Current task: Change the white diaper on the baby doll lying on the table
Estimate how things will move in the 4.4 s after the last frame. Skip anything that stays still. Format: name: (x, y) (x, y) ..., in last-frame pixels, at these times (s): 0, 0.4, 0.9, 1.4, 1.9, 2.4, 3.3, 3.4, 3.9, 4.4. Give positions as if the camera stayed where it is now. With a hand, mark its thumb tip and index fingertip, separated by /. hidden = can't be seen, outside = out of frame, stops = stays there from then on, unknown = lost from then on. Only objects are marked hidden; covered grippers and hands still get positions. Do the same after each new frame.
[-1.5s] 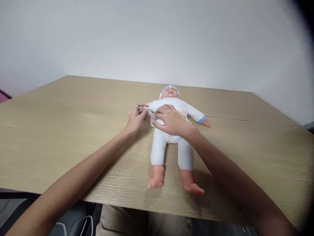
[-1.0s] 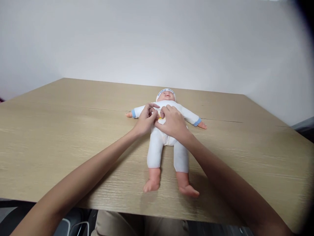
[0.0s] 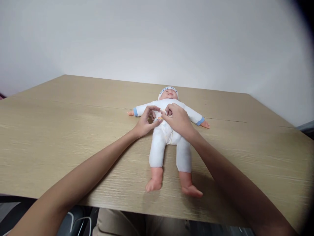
left hand: (162, 120)/(159, 110) (161, 121)/(160, 111) (160, 123)/(168, 114) (161, 125)/(170, 116) (171, 155)/(163, 153) (170, 144)/(161, 140) (170, 145)/(162, 141) (169, 145)/(162, 142) (167, 143)/(163, 142) (166, 141)/(165, 138)
right hand: (163, 113)/(168, 116) (174, 107)/(176, 104) (182, 131)/(178, 116) (182, 130)/(176, 115) (173, 151)/(179, 156) (174, 143)/(178, 144) (174, 144)/(178, 146) (173, 145)/(179, 147) (172, 147)/(175, 145) (172, 148)/(173, 141)

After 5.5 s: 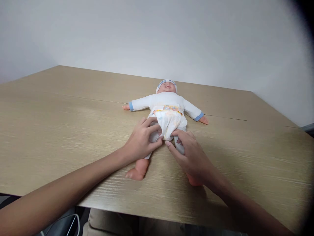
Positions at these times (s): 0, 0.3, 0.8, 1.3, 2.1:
left hand: (162, 137)/(160, 135) (163, 138)/(160, 136) (163, 138)/(160, 137) (164, 133)/(155, 125) (166, 132)/(153, 135)
right hand: (168, 142)/(170, 138) (168, 142)/(170, 138) (169, 141)/(171, 139) (172, 137)/(176, 133) (172, 137)/(175, 134)

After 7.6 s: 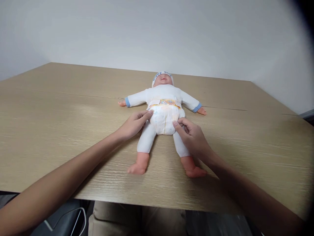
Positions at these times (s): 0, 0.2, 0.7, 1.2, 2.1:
left hand: (157, 111)/(153, 122) (157, 111)/(154, 121) (156, 111)/(153, 122) (154, 114)/(151, 121) (147, 101)/(144, 92)
right hand: (173, 122)/(176, 130) (173, 122)/(176, 130) (172, 123)/(176, 129) (182, 119)/(183, 123) (181, 104)/(183, 93)

